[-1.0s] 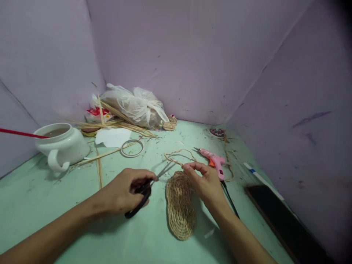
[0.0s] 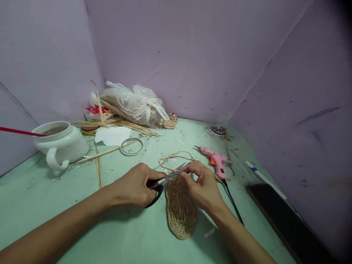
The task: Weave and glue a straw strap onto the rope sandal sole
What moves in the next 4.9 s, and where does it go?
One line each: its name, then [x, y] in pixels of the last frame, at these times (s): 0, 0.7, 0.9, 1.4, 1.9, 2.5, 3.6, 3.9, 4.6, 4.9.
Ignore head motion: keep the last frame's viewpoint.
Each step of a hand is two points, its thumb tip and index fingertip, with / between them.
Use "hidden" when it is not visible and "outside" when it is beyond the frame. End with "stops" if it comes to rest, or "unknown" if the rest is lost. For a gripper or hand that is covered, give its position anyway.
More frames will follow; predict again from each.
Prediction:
black-handled scissors: [163, 182] [164, 180] [164, 179] [165, 179] [141, 147] [131, 151] stops
left hand: [154, 191]/[159, 196] [156, 191]/[160, 196] [156, 191]/[164, 194] [156, 188]/[167, 190] [137, 157]/[142, 155] [165, 177]/[168, 182] [168, 176]/[170, 181] stops
right hand: [182, 171]/[179, 177] [180, 171]/[179, 178] [180, 172]/[178, 177] [178, 172]/[176, 178] [177, 172]/[174, 175] [173, 175]/[170, 179] [174, 176]/[172, 176] [175, 177]/[174, 178] [222, 147]/[219, 147] [177, 176]/[172, 175]

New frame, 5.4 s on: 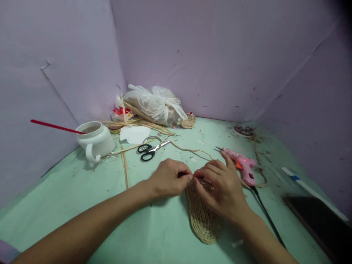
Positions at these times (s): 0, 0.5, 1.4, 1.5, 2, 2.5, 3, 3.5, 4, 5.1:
thin white tape roll: [152, 143] [152, 142] [180, 166] [181, 166] [175, 153] [173, 153] [173, 150] [177, 166] [186, 170] [185, 176]
left hand: [187, 172]/[188, 177] [147, 137]/[146, 138] [175, 160]/[167, 160] [175, 161]/[168, 160] [167, 155]/[165, 155] [164, 158]/[165, 156] [166, 154]/[164, 153] [173, 166]/[175, 169] [178, 170]/[182, 175] [184, 177]/[187, 180]
right hand: [197, 178]/[195, 179] [204, 173]/[203, 176] [205, 175]/[201, 176] [204, 175]/[202, 177] [205, 177]/[202, 177] [204, 177]/[201, 177] [205, 177]/[201, 177] [201, 180]/[196, 180] [203, 177]/[198, 176] [196, 187]/[189, 187]

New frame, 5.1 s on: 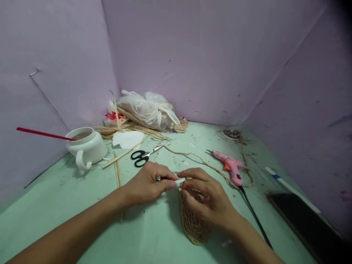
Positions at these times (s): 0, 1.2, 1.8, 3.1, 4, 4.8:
left hand: [175, 181]/[179, 184] [171, 179]/[174, 179] [170, 176]/[172, 178] [170, 176]/[171, 178] [172, 177]/[174, 177] [166, 176]/[170, 177]

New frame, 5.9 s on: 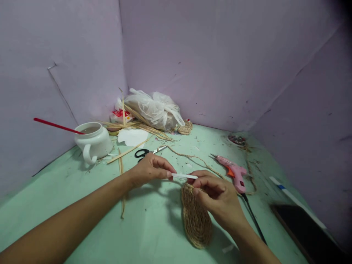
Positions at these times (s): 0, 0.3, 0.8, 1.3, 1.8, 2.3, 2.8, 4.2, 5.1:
thin white tape roll: [184, 177] [182, 183] [185, 179] [183, 182] [182, 185] [182, 186] [186, 176] [174, 165] [177, 174]
left hand: [172, 176]/[176, 177] [179, 182]/[183, 181] [179, 181]/[181, 181] [175, 185]/[183, 186] [175, 187]/[181, 190] [176, 189]/[181, 190] [174, 173]/[183, 179] [177, 176]/[179, 181] [177, 182]/[181, 189]
right hand: [194, 188]/[193, 193] [190, 195]/[186, 197] [194, 190]/[192, 193] [191, 193]/[187, 195] [188, 198]/[183, 198] [188, 198]/[182, 198] [195, 190]/[193, 193] [195, 190]/[191, 191] [194, 189]/[190, 192]

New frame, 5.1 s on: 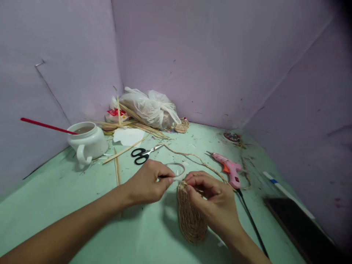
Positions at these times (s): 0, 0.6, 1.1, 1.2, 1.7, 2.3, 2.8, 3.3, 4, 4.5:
thin white tape roll: [173, 172] [177, 176] [149, 142] [150, 150] stops
small piece of white tape: hidden [180, 180] [182, 181] [182, 179] [179, 174] [188, 181] [186, 179] [181, 174] stops
left hand: [173, 180]/[177, 187] [177, 178]/[178, 182] [152, 145]/[153, 145] [151, 150]/[154, 147] [173, 174]/[175, 181] [188, 180]/[188, 185] [185, 178]/[183, 187] [189, 180]/[179, 175] [182, 182]/[183, 187] [183, 181]/[184, 188]
right hand: [189, 186]/[185, 190] [187, 191]/[186, 194] [189, 189]/[189, 192] [189, 186]/[190, 189] [188, 182]/[189, 184] [188, 177]/[188, 181] [189, 181]/[185, 184] [195, 182]/[187, 183] [189, 186]/[179, 185] [186, 182]/[183, 182]

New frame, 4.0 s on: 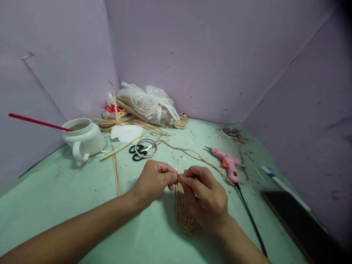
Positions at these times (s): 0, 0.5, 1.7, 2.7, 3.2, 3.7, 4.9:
rope sandal sole with woven strap: [187, 207] [189, 207] [188, 206] [182, 217] [187, 208] stops
small piece of white tape: [178, 169] [179, 168] [178, 171] [175, 170] [177, 171] [183, 173] [184, 179]
left hand: [180, 177]/[181, 182] [181, 176]/[181, 183] [180, 180]/[179, 186] [175, 173]/[173, 177] [179, 175]/[176, 180] [186, 176]/[180, 181] [181, 178]/[180, 184]
right hand: [187, 181]/[177, 181] [184, 177]/[180, 177] [181, 177]/[179, 180] [178, 185]/[169, 187] [184, 181]/[176, 176] [186, 177]/[180, 173] [186, 174]/[188, 181]

